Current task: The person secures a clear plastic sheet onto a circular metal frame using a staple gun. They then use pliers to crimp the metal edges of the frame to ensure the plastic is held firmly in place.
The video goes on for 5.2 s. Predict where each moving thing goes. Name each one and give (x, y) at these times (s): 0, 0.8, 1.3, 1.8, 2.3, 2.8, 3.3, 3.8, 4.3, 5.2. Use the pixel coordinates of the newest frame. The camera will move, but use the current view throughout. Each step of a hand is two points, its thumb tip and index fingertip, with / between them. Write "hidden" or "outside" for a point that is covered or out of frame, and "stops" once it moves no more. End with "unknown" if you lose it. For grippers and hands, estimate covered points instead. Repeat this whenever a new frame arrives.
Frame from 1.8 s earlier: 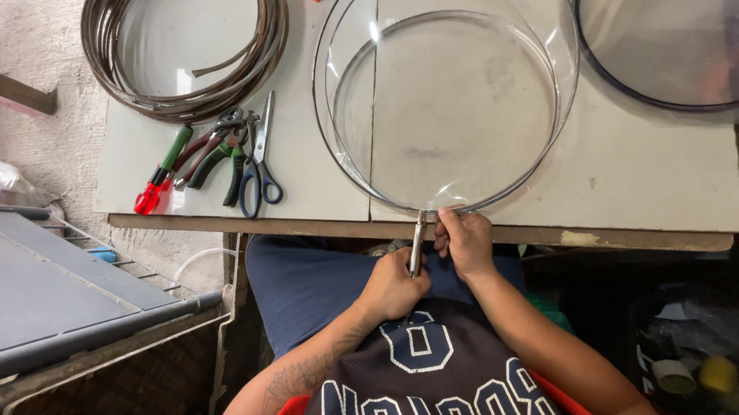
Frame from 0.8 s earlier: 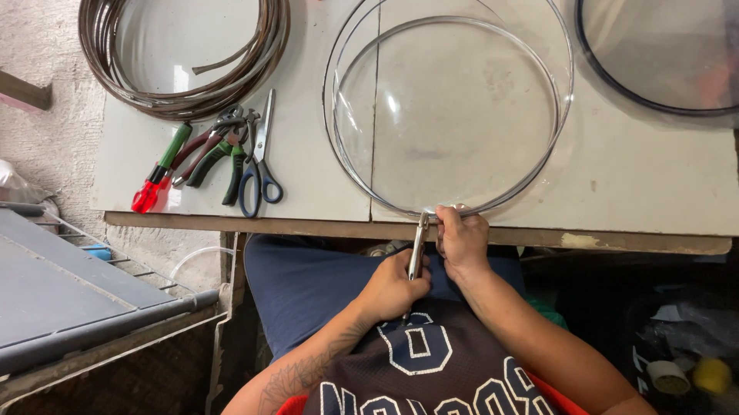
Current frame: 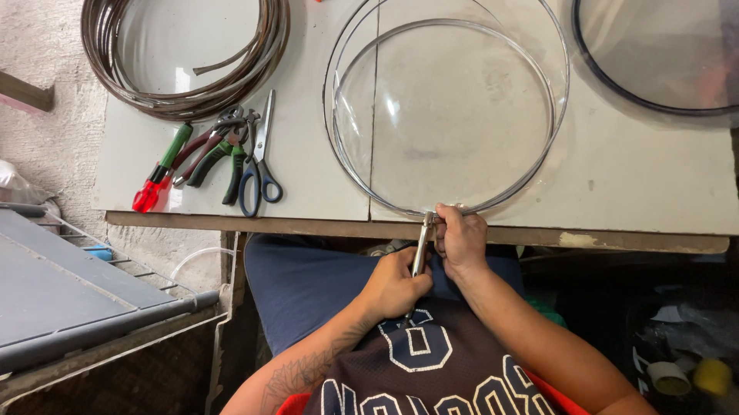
circular metal frame with clear plastic sheet: (446, 104) (447, 103) (468, 95) (474, 90) (475, 88) (474, 89) (470, 88) (472, 93) (472, 93) (488, 87)
silver locking pliers: (421, 249) (420, 253) (319, 196) (321, 172) stops
red-handled slip-joint pliers: (203, 139) (203, 139) (203, 139) (203, 139) (203, 139) (211, 137) (218, 134) (225, 132) (215, 126) (370, 230)
small dark end nippers: (241, 121) (241, 121) (241, 121) (241, 121) (241, 121) (238, 125) (285, 138) stops
left hand: (427, 280)/(432, 269) (430, 278)/(431, 271) (348, 223)/(311, 199) (303, 174)/(274, 151) (195, 178)/(189, 177) (217, 141)/(215, 124) (239, 142)/(232, 141) (222, 162)/(210, 156) (204, 147)/(195, 147) (362, 272)/(380, 242)
right hand: (439, 206)/(437, 221) (440, 206)/(438, 221) (462, 194)/(458, 209) (464, 193)/(462, 211) (464, 194)/(463, 212) (464, 195)/(462, 211) (461, 194)/(459, 212) (464, 195)/(463, 212) (465, 195)/(462, 214) (488, 189)/(490, 205)

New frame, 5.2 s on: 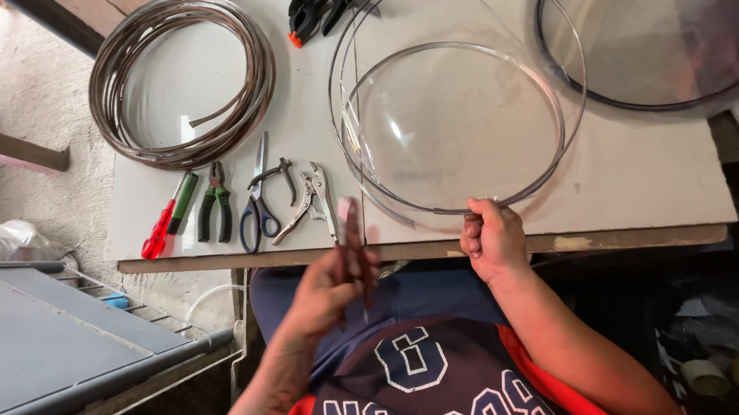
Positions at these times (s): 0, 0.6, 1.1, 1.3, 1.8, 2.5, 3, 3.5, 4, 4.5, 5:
circular metal frame with clear plastic sheet: (457, 106) (461, 107) (462, 107) (462, 108) (462, 108) (470, 118) (470, 121) (468, 125) (465, 129) (461, 130) (453, 130)
red-handled slip-joint pliers: (353, 254) (387, 269) (369, 252) (370, 264) (375, 261) (407, 250) (412, 246) (416, 249) (417, 254) (414, 257) (410, 255)
left hand: (358, 295)/(372, 263) (399, 302)/(406, 294) (369, 264)/(362, 262) (373, 281)/(378, 282) (381, 302)/(389, 303) (396, 264)/(393, 260) (404, 265)/(400, 266) (411, 262)/(406, 264) (408, 275)/(410, 277) (404, 281)/(403, 284) (400, 277)/(399, 286)
right hand: (471, 201)/(476, 216) (477, 201)/(478, 215) (477, 198)/(475, 217) (477, 199)/(476, 218) (476, 199)/(476, 219) (494, 205)/(492, 226) (494, 213)/(491, 235) (490, 219)/(486, 241) (482, 225)/(484, 247) (477, 226)/(478, 250) (465, 229)/(465, 248)

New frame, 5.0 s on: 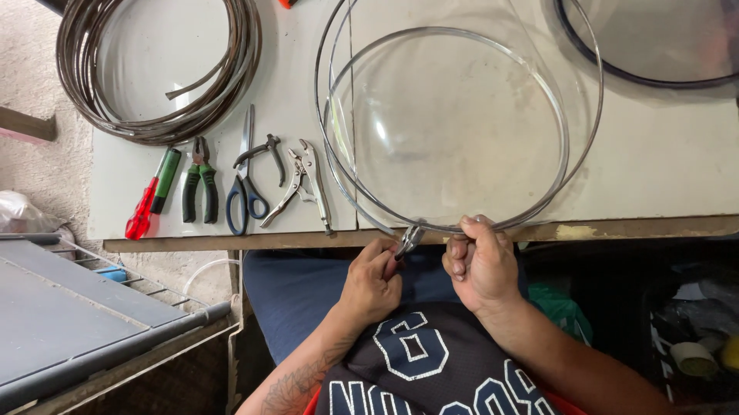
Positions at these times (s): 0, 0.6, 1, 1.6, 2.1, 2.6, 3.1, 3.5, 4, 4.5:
circular metal frame with clear plastic sheet: (455, 110) (453, 109) (458, 111) (452, 116) (455, 118) (452, 119) (455, 122) (453, 126) (451, 130) (447, 130)
red-handled slip-joint pliers: (402, 248) (399, 251) (393, 256) (390, 259) (389, 262) (379, 261) (394, 257) (396, 257) (394, 259) (392, 262)
left hand: (393, 266)/(392, 275) (389, 271)/(388, 278) (386, 285)/(394, 280) (384, 289)/(390, 288) (384, 293)/(386, 294) (373, 293)/(382, 283) (387, 281)/(392, 276) (388, 277)/(386, 282) (390, 275)/(388, 279) (387, 277)/(379, 286)
right hand: (463, 219)/(462, 239) (458, 218)/(457, 238) (449, 222)/(452, 239) (443, 223)/(447, 240) (438, 225)/(441, 241) (444, 225)/(448, 242) (453, 228)/(456, 248) (453, 231)/(454, 252) (447, 234)/(446, 253) (445, 236)/(446, 250)

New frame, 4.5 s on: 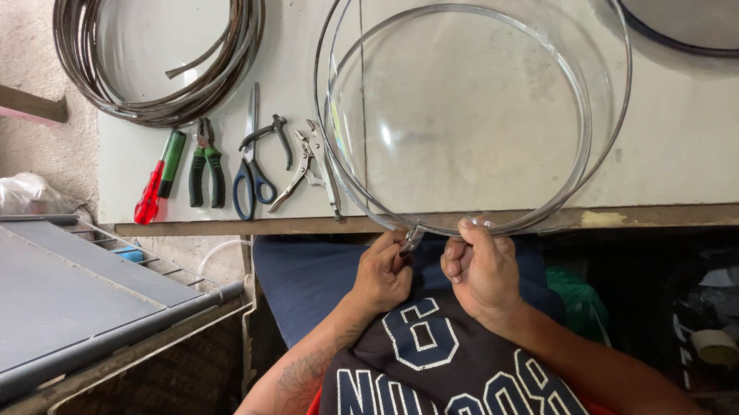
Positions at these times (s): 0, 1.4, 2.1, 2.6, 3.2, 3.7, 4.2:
circular metal frame with clear plastic sheet: (468, 107) (473, 100) (482, 104) (476, 112) (481, 111) stops
red-handled slip-joint pliers: (405, 248) (400, 253) (406, 244) (414, 250) (418, 251) stops
left hand: (400, 263)/(391, 272) (396, 285)/(398, 288) (398, 271)/(404, 265) (405, 268)/(402, 273) (411, 266)/(398, 276) (417, 263)/(408, 272) (420, 261)/(410, 272)
right hand: (462, 222)/(463, 237) (450, 212)/(452, 225) (467, 216)/(469, 235) (476, 227)/(472, 239) (484, 228)/(481, 233) stops

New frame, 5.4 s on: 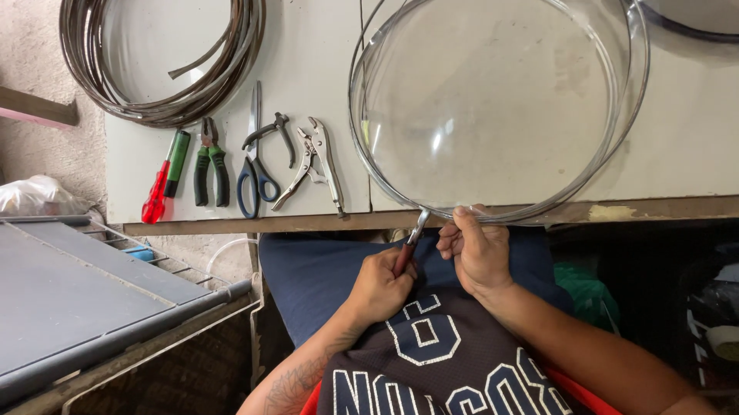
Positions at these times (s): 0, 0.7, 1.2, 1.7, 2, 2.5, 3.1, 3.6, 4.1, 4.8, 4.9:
circular metal frame with clear plastic sheet: (498, 98) (516, 98) (516, 98) (529, 101) (518, 106) (512, 111) stops
red-handled slip-joint pliers: (409, 246) (398, 245) (407, 244) (408, 244) (421, 244) (429, 245) stops
left hand: (405, 278)/(415, 276) (402, 280)/(413, 277) (406, 281)/(416, 278) (406, 276)/(418, 267) (416, 262)/(413, 268) (417, 266)/(411, 268) (422, 266)/(414, 269) (424, 264)/(435, 259) (423, 265)/(424, 265) stops
right hand: (456, 209)/(456, 223) (459, 208)/(456, 221) (460, 209)/(457, 222) (466, 210)/(455, 235) (482, 221)/(477, 242) (493, 231)/(492, 242) (498, 232)/(497, 256) (502, 233)/(503, 243) (501, 233)/(499, 248) (493, 230)/(494, 248) (495, 229)/(495, 249)

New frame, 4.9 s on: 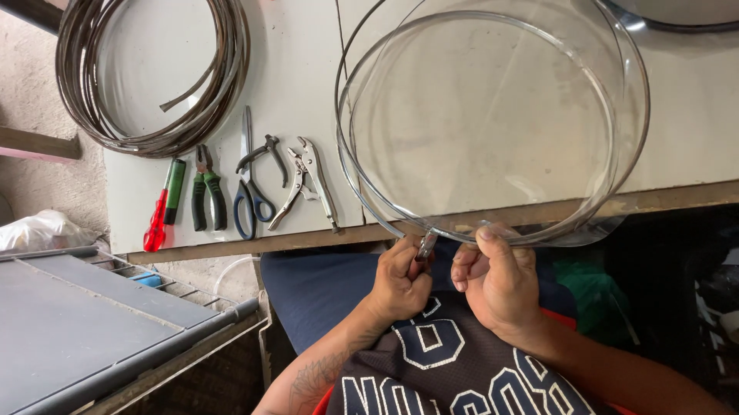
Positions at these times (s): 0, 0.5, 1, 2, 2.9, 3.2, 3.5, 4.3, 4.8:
circular metal frame with clear plastic sheet: (491, 118) (496, 117) (491, 117) (517, 111) (520, 106) (525, 106) (530, 107) (533, 107) (525, 117)
red-handled slip-joint pliers: (421, 252) (425, 253) (425, 254) (405, 255) (404, 248) (406, 251) (405, 251) (411, 251) (423, 252)
left hand: (416, 273)/(419, 273) (420, 271)/(418, 271) (418, 273)/(414, 274) (399, 296)/(414, 282) (395, 283)/(402, 282) (404, 286)/(416, 277) (405, 286)/(420, 277) (411, 287)/(419, 279) (426, 274)/(415, 278)
right hand: (482, 233)/(484, 253) (480, 235)/(479, 251) (479, 234)/(480, 252) (457, 221)/(446, 238) (452, 220)/(443, 237) (460, 220)/(447, 239) (455, 219)/(446, 237) (464, 218)/(451, 239) (485, 233)/(477, 247)

